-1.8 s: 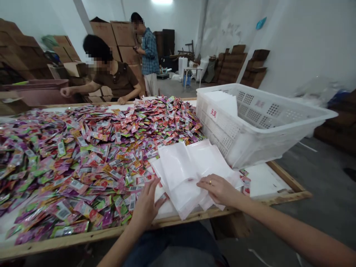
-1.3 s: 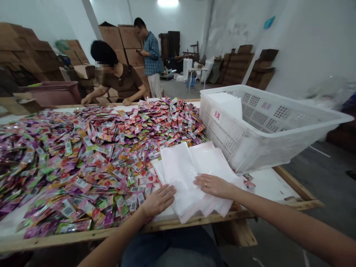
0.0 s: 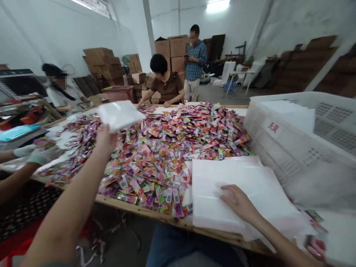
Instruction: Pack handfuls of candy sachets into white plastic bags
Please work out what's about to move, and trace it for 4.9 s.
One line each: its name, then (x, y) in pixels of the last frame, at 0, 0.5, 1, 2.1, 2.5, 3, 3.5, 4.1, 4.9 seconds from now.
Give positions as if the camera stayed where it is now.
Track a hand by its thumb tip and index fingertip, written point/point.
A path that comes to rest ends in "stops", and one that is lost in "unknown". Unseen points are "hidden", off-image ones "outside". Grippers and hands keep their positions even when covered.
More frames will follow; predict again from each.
white plastic bag: (164, 160) (91, 128) stops
stack of white plastic bags: (239, 194) (235, 198) (253, 194) (257, 193) stops
right hand: (223, 196)/(222, 190) (246, 191)/(245, 180) (251, 192)/(247, 182) (195, 183)/(190, 179) (178, 178)/(177, 177) (181, 171)/(186, 173) (195, 173)/(196, 175) (199, 199)/(199, 192) (184, 185)/(188, 185)

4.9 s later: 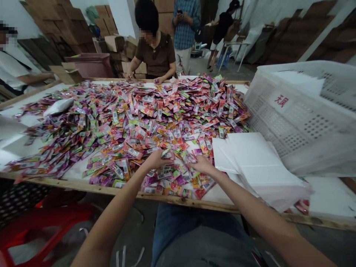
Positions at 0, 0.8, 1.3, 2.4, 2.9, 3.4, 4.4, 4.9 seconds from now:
handful of candy sachets: (190, 158) (196, 167) (223, 163) (193, 159) (208, 153) (196, 139) (188, 135) (192, 142)
left hand: (172, 162)/(168, 161) (160, 172)/(157, 175) (166, 188)/(172, 178) (175, 181)/(172, 178) (164, 138)/(160, 138) unknown
right hand: (187, 165)/(191, 164) (191, 176)/(197, 171) (211, 166)/(214, 165) (192, 170)/(194, 164) (203, 155)/(205, 153) (193, 147)/(196, 145) (188, 144)/(184, 141) unknown

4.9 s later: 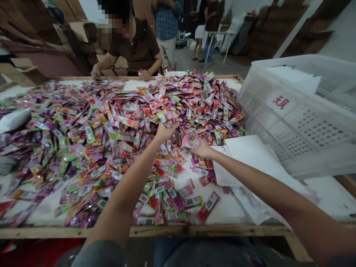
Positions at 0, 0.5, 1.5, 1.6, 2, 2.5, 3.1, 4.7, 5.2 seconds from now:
handful of candy sachets: (188, 155) (196, 171) (197, 190) (200, 193) (216, 175) (204, 164) (185, 162) (219, 207) (251, 214)
left hand: (179, 123)/(176, 125) (167, 171)/(163, 166) (173, 171)/(172, 169) (177, 165)/(174, 161) (147, 163)/(155, 160) (147, 178)/(143, 177) (152, 174)/(154, 172) (207, 216)/(203, 219) (268, 263)/(241, 196)

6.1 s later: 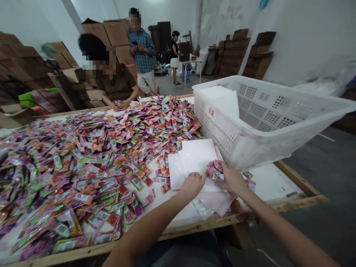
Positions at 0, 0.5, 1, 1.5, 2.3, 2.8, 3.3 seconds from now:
white plastic bag: (200, 163) (186, 168) (170, 162) (170, 158) (168, 156) (173, 154) (181, 153)
handful of candy sachets: (216, 171) (226, 161) (200, 172) (188, 177) (194, 184) (192, 183) (190, 184)
left hand: (199, 182)/(201, 179) (191, 185)/(193, 186) (183, 173)/(187, 178) (182, 173)/(186, 177) (184, 176)/(188, 175) (179, 184)/(175, 177) (178, 185)/(180, 184)
right hand: (218, 178)/(217, 165) (218, 168)/(223, 157) (193, 180)/(195, 171) (190, 186)/(189, 172) (187, 178)/(188, 173) (183, 178)/(185, 174) (185, 178)/(188, 177)

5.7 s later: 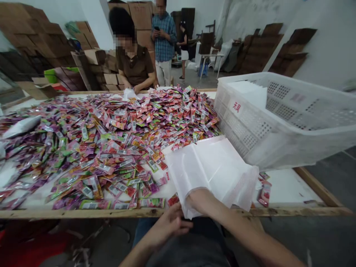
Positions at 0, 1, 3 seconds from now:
white plastic bag: (186, 178) (176, 204) hidden
left hand: (184, 222)/(190, 204) (163, 246)/(163, 251) unknown
right hand: (188, 200)/(188, 202) (261, 259)/(256, 262) (197, 193)/(190, 179)

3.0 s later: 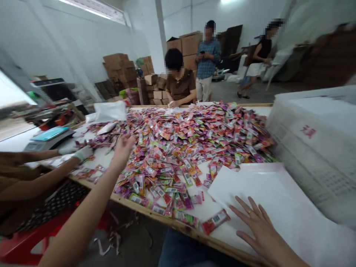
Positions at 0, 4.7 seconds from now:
right hand: (239, 227)/(230, 207) (193, 105)/(190, 110)

